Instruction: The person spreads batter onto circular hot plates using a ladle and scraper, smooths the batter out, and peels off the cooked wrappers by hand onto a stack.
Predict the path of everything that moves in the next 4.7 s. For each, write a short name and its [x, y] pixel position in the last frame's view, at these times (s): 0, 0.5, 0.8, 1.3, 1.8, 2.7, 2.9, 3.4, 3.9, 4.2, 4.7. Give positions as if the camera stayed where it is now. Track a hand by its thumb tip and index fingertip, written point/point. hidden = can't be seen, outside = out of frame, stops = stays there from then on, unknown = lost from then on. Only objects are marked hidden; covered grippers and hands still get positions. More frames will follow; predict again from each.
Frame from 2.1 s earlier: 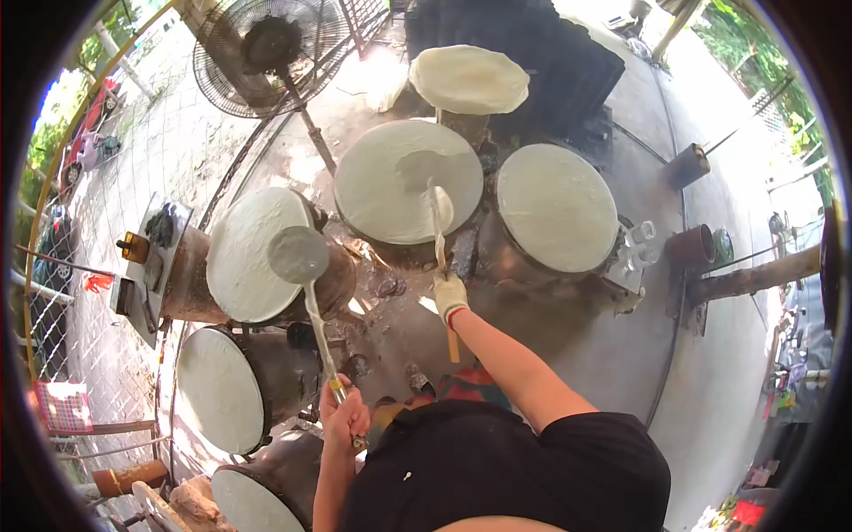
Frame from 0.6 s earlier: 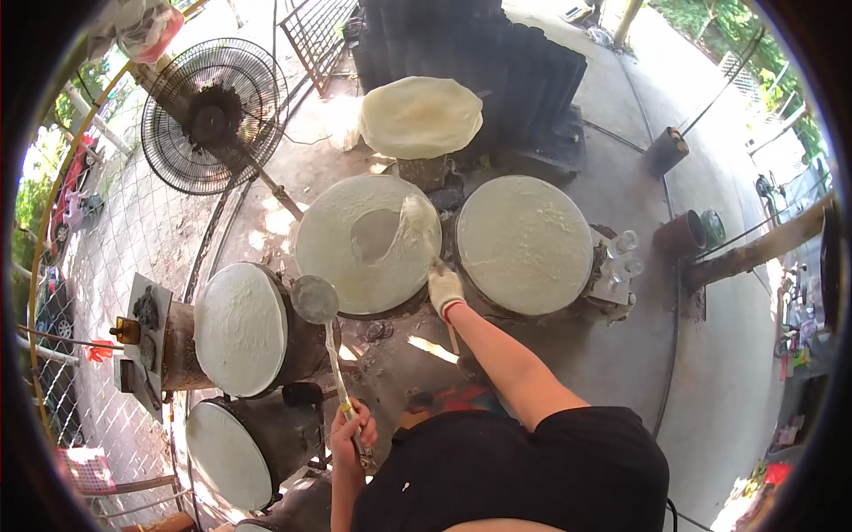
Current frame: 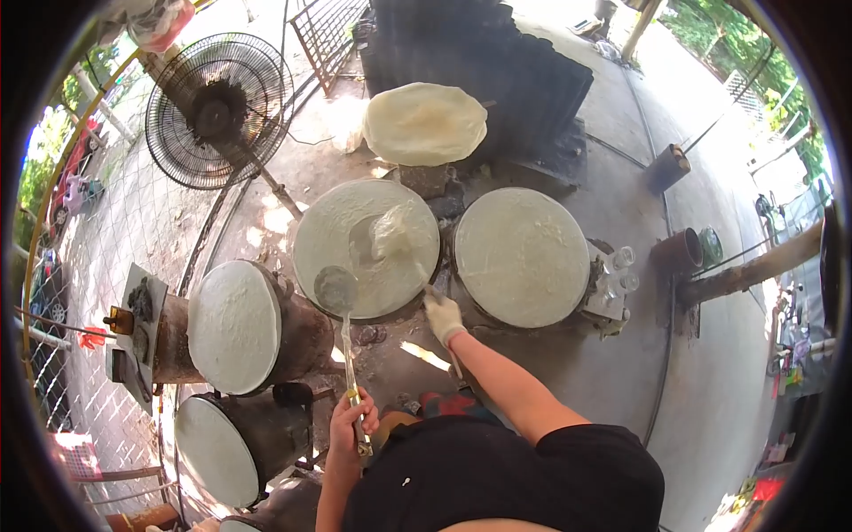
long-handled metal ladle: [346, 339] [366, 334] [363, 349] [362, 308] [328, 360] outside outside [255, 520] outside outside outside
long scraper with wooden handle: [427, 285] [428, 233] [423, 237] [399, 307] [379, 331] [188, 415] [200, 436] outside outside outside outside
left hand: [362, 404]/[364, 394] [386, 385]/[387, 378] [379, 384]/[381, 386] [394, 336]/[391, 340] [353, 391]/[353, 390] outside outside [268, 524]/[272, 520] outside outside outside
right hand: [429, 295]/[430, 287] [431, 245]/[432, 244] [420, 250]/[417, 249] [423, 328]/[417, 326] [412, 337]/[403, 331] [192, 425]/[198, 417] [202, 444]/[203, 434] [245, 508]/[249, 513] [221, 419]/[228, 424] stops

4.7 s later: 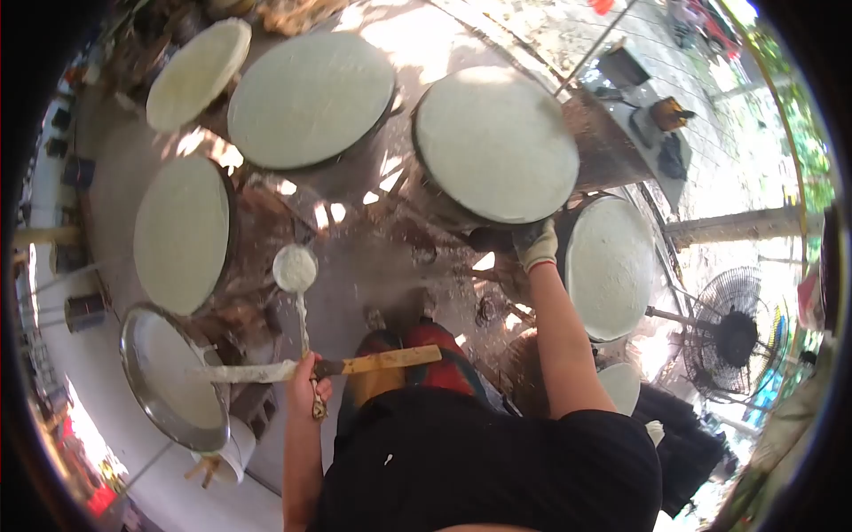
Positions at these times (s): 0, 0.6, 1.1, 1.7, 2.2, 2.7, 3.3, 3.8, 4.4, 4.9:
long-handled metal ladle: [302, 319] [316, 330] [317, 328] [338, 289] [378, 261] [360, 261] [437, 253] [528, 257] [548, 301] [611, 388]
long scraper with wooden handle: [322, 368] [332, 365] [334, 361] [357, 340] [389, 324] [368, 313] [424, 303] [501, 304] [522, 338] [588, 409]
thin round cooked wrapper: [497, 145] [497, 145] [497, 145] [497, 145] [498, 145] [522, 157] [619, 283] [620, 291] [654, 374] [688, 502]
thin round cooked wrapper: [610, 267] [610, 267] [610, 267] [610, 267] [610, 267] [610, 267] [610, 267] [610, 267] [650, 376] [688, 506]
left hand: [307, 354]/[317, 360] [323, 356]/[329, 358] [326, 354]/[332, 355] [339, 329]/[350, 332] [366, 304]/[383, 312] [353, 297]/[364, 303] [409, 275]/[417, 289] [502, 276]/[506, 289] [528, 320]/[525, 326] [595, 396]/[593, 408]
right hand: [548, 218]/[534, 211] [451, 222]/[450, 221] [444, 218]/[445, 213] [547, 216]/[543, 210] [573, 188]/[580, 197] [594, 197]/[586, 195] [642, 343]/[636, 340] [637, 355]/[628, 365] [673, 419]/[672, 409] [672, 508]/[671, 506]

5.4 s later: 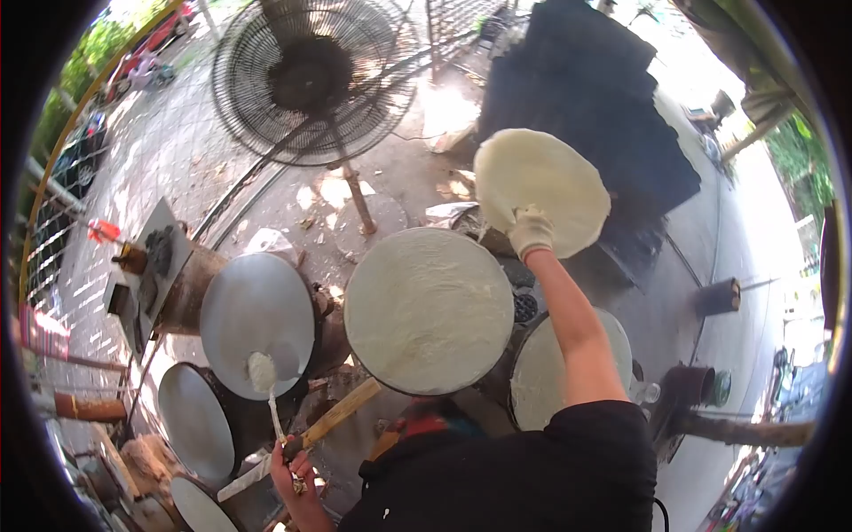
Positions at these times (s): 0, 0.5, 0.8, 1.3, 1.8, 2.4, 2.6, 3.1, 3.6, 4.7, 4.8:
long-handled metal ladle: [274, 412] [274, 531] outside outside outside outside outside [229, 505] [235, 334] [187, 317] [187, 317]
long scraper with wooden handle: [298, 443] outside outside outside outside outside outside [278, 478] [289, 344] [261, 341] [258, 336]
left hand: [274, 445]/[288, 438] outside outside outside outside outside outside [251, 526]/[251, 530] [248, 370]/[246, 366] [187, 354]/[182, 339] [184, 361]/[179, 342]
right hand: [519, 224]/[520, 216] outside outside outside outside outside outside [302, 481]/[288, 470] [289, 362]/[293, 349] [255, 343]/[259, 336] [254, 339]/[257, 331]

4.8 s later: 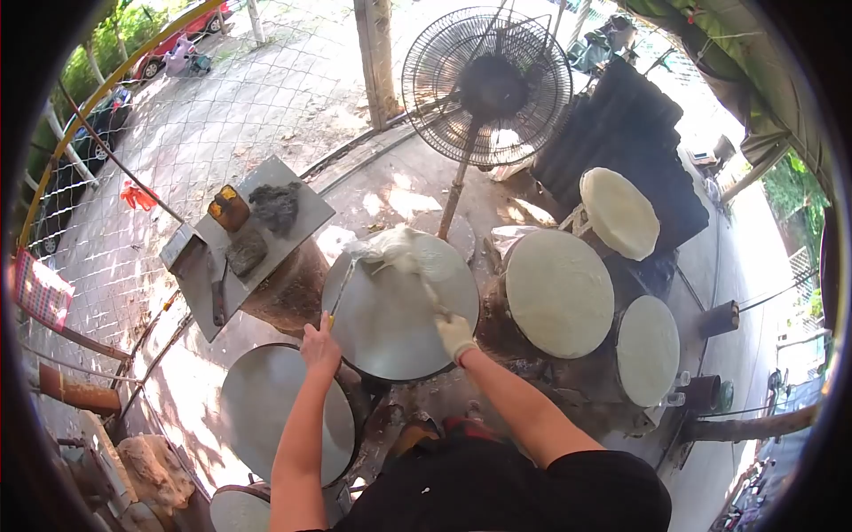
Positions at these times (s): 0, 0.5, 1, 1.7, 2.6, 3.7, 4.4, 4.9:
long-handled metal ladle: [345, 282] [331, 324] [328, 353] [326, 383] [410, 409] [355, 450] [347, 529] [443, 477]
long scraper with wooden handle: [441, 309] [416, 297] [439, 284] [397, 279] [425, 322] [401, 400] [446, 391] [492, 356]
left hand: [327, 338]/[324, 313] [313, 381]/[315, 354] [332, 418]/[322, 394] [368, 412]/[366, 412] [447, 451]/[431, 444] [395, 499]/[391, 490] outside [481, 505]/[476, 498]
right hand: [438, 310]/[435, 304] [431, 305]/[427, 307] [438, 285]/[440, 282] [418, 281]/[413, 282] [447, 310]/[443, 314] [419, 419]/[413, 414] [450, 410]/[449, 404] [508, 372]/[504, 367]

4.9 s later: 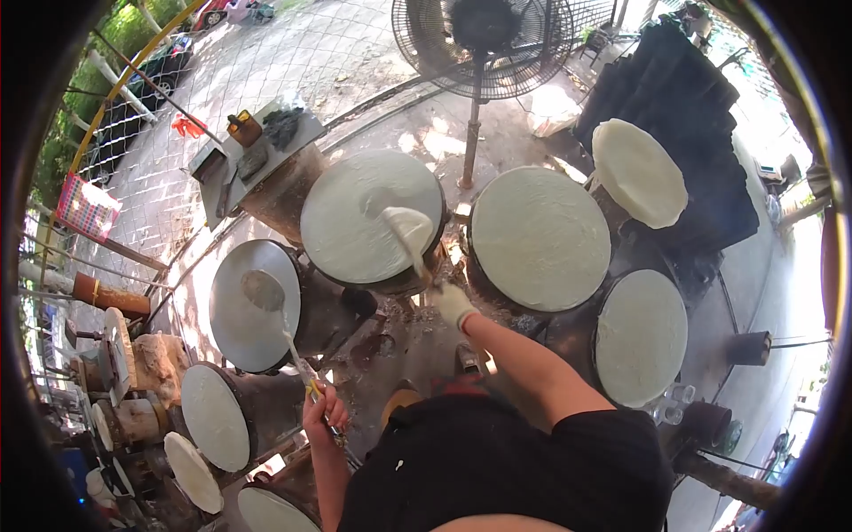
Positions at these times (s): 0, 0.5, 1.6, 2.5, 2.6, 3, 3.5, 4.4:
long-handled metal ladle: [292, 346] [319, 308] [334, 302] [350, 260] [330, 258] [297, 293] [243, 286] [198, 310]
long scraper with wooden handle: [422, 270] [434, 297] [408, 212] [389, 263] [403, 250] [383, 264] [286, 274] [255, 301]
left hand: [320, 397]/[320, 389] [342, 366]/[342, 355] [341, 345]/[344, 339] [376, 287]/[373, 288] [344, 291]/[345, 291] [312, 322]/[314, 321] [260, 315]/[256, 312] [205, 351]/[195, 333]
right hand: [432, 291]/[437, 288] [455, 307]/[456, 303] [418, 219]/[419, 216] [406, 280]/[400, 285] [419, 261]/[413, 262] [406, 278]/[401, 270] [298, 297]/[298, 284] [255, 308]/[260, 300]

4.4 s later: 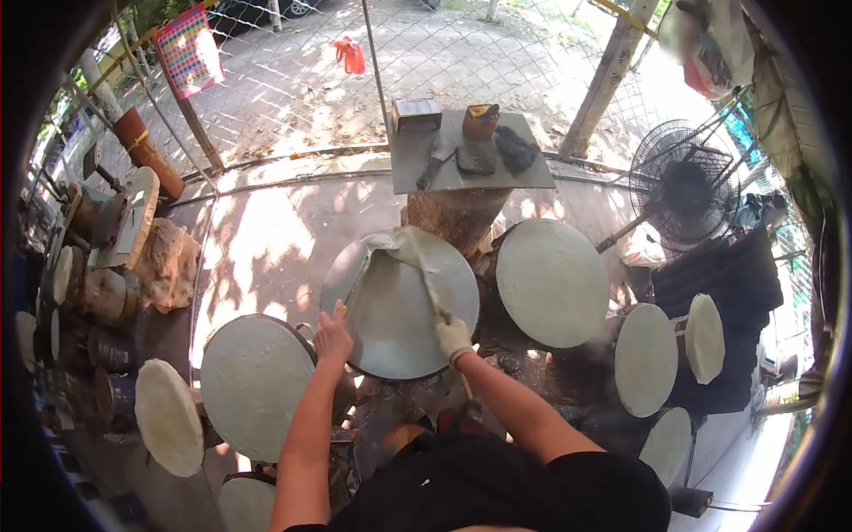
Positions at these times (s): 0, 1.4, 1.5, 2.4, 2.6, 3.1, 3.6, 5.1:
long-handled metal ladle: [359, 279] [295, 371] [296, 388] [343, 452] [357, 453] [340, 481] outside [467, 446]
long scraper with wooden handle: [438, 309] [406, 299] [419, 310] [459, 271] [432, 311] [469, 352] [404, 423] [505, 381]
left hand: [341, 331]/[338, 302] [346, 405]/[344, 402] [350, 418]/[346, 415] [397, 462]/[388, 458] [410, 464]/[402, 459] [387, 502]/[379, 495] outside [497, 483]/[495, 473]
right hand: [439, 317]/[441, 309] [424, 300]/[422, 305] [436, 302]/[434, 307] [452, 278]/[460, 283] [450, 301]/[453, 306] [488, 363]/[479, 360] [404, 446]/[407, 438] [525, 390]/[520, 385]

